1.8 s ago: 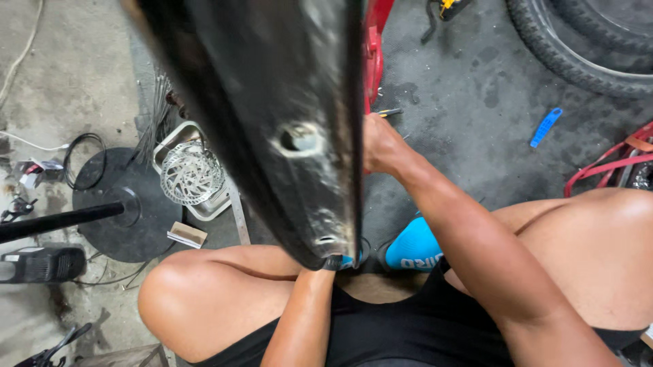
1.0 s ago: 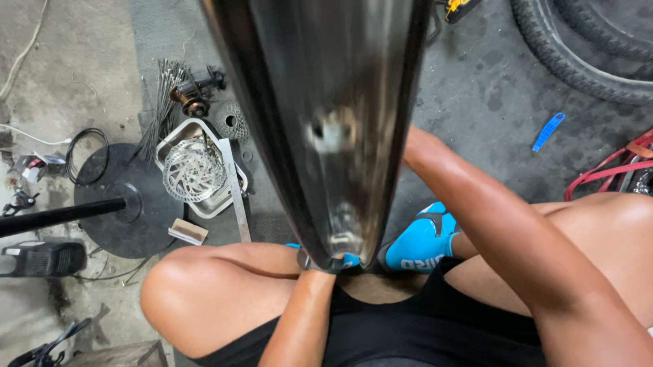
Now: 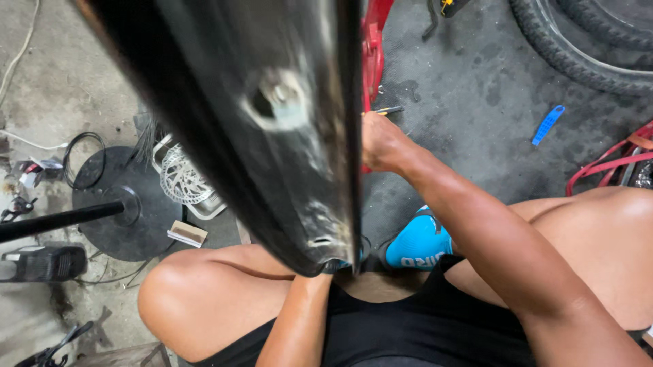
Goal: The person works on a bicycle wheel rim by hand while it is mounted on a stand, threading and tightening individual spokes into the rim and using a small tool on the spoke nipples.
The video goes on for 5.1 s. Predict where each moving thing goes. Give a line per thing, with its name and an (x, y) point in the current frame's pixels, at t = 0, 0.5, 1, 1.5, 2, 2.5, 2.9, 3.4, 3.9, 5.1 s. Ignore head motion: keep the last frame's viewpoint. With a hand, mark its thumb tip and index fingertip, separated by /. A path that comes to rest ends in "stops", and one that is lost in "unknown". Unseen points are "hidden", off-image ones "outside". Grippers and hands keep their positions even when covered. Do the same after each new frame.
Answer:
right hand: (350, 147)/(343, 139) (345, 161)/(330, 149) (340, 134)/(329, 128) (352, 161)/(344, 147) (352, 155)/(349, 143) (336, 159)/(333, 146) (344, 150)/(336, 145) (348, 164)/(330, 150) (342, 160)/(345, 153) (353, 164)/(340, 157)

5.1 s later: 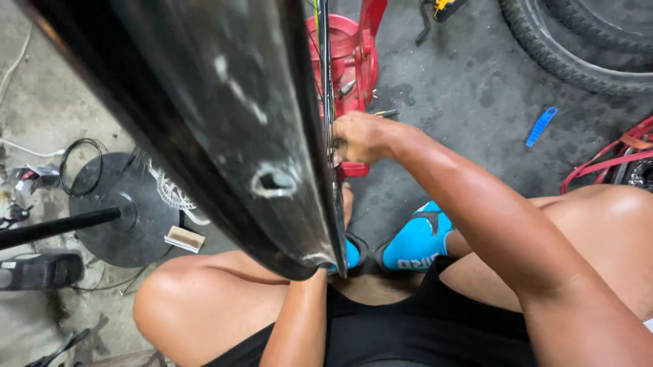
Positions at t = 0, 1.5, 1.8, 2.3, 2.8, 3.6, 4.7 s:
black spoked bicycle wheel: hidden (242, 113) (250, 117) (261, 110) (282, 106) (267, 108) (254, 107)
small silver spoke wrench: (335, 146) hidden hidden hidden hidden hidden (330, 158)
right hand: (340, 160)/(327, 153) (326, 155)/(333, 140) (334, 161)/(323, 153) (330, 165)/(331, 152) (339, 158)/(334, 148) (340, 159)/(330, 158) (336, 154)/(325, 147)

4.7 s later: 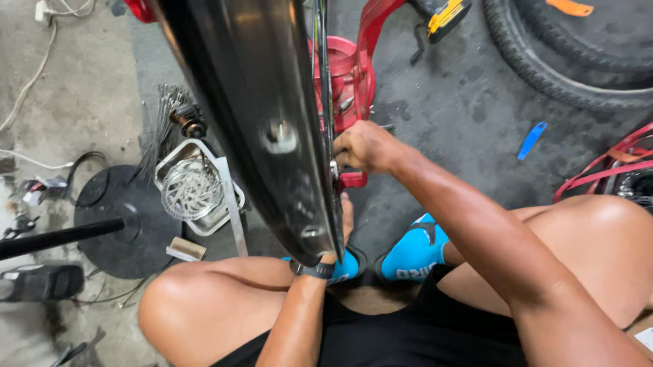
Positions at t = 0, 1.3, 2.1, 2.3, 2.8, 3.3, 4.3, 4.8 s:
black spoked bicycle wheel: (265, 117) (259, 119) hidden hidden hidden hidden (242, 126) (281, 127)
small silver spoke wrench: (335, 165) (332, 154) (329, 160) (323, 158) (334, 158) (329, 157) (331, 160) hidden
right hand: (340, 161)/(331, 155) (332, 170)/(327, 150) (340, 162)/(323, 153) (324, 167)/(316, 163) (338, 162)/(320, 152) (333, 169)/(321, 160) (338, 161)/(329, 144) (334, 163)/(333, 153)

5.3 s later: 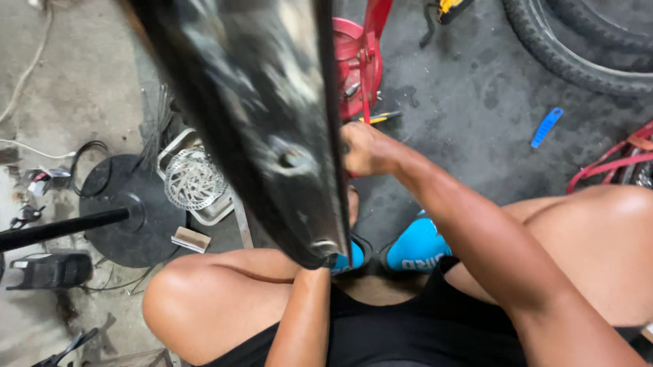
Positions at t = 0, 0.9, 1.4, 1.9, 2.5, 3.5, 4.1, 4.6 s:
black spoked bicycle wheel: (265, 117) (250, 121) (262, 123) (243, 124) (308, 124) (296, 124) (294, 124) (268, 118)
small silver spoke wrench: hidden (352, 134) (346, 144) (338, 149) hidden hidden hidden hidden
right hand: (338, 160)/(322, 153) (346, 148)/(357, 144) (340, 157)/(338, 135) (340, 159)/(330, 146) (334, 149)/(325, 145) (340, 157)/(333, 139) (345, 171)/(328, 152) (340, 167)/(339, 151)

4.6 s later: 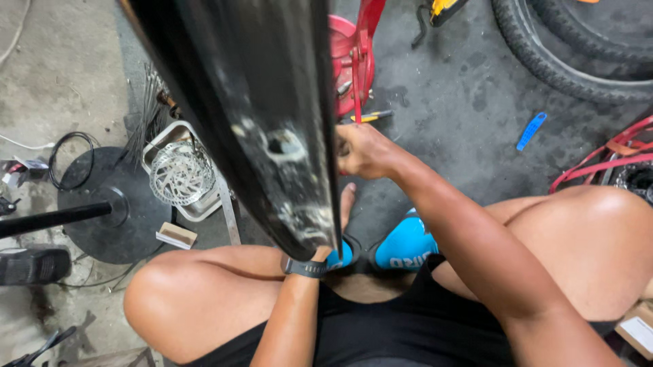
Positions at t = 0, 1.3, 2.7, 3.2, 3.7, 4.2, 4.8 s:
black spoked bicycle wheel: (260, 112) (331, 106) (265, 103) (225, 112) (230, 105) (244, 107) (258, 106)
left hand: (349, 188)/(321, 165) (338, 203)/(325, 173) (347, 173)/(334, 159) (344, 185)/(330, 166) (344, 180)/(325, 166) (348, 181)/(335, 159) (349, 180)/(333, 166)
right hand: (332, 165)/(331, 148) (354, 139)/(354, 129) (327, 164)/(326, 146) (325, 162)/(313, 151) (330, 158)/(321, 152) (337, 156)/(322, 152) (329, 167)/(326, 152)

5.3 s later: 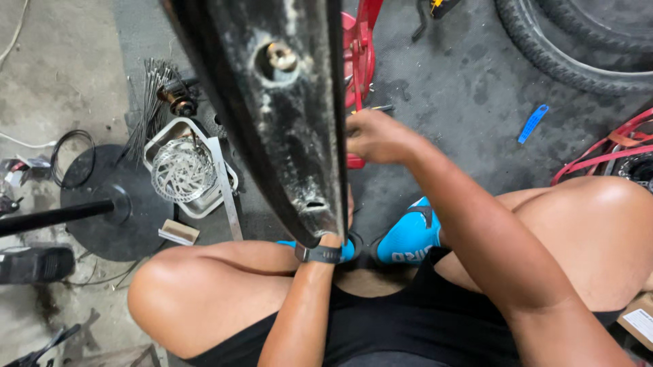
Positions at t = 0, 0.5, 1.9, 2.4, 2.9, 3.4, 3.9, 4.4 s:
black spoked bicycle wheel: (278, 107) (267, 110) (283, 109) (250, 111) (338, 104) (400, 92) (399, 59) (379, 45)
small silver spoke wrench: hidden hidden (354, 118) (355, 123) (360, 124) (365, 124) (392, 131) (392, 112)
left hand: (349, 180)/(330, 163) (346, 177)/(325, 160) (345, 179)/(327, 166) (352, 182)/(326, 160) (344, 200)/(312, 163) (347, 223)/(304, 195) (344, 205)/(321, 183) (401, 216)/(385, 192)
right hand: (334, 149)/(330, 143) (329, 142)/(315, 139) (358, 125)/(362, 119) (351, 134)/(359, 115) (363, 132)/(361, 118) (362, 135)/(372, 119) (389, 136)/(393, 125) (389, 116)/(392, 108)

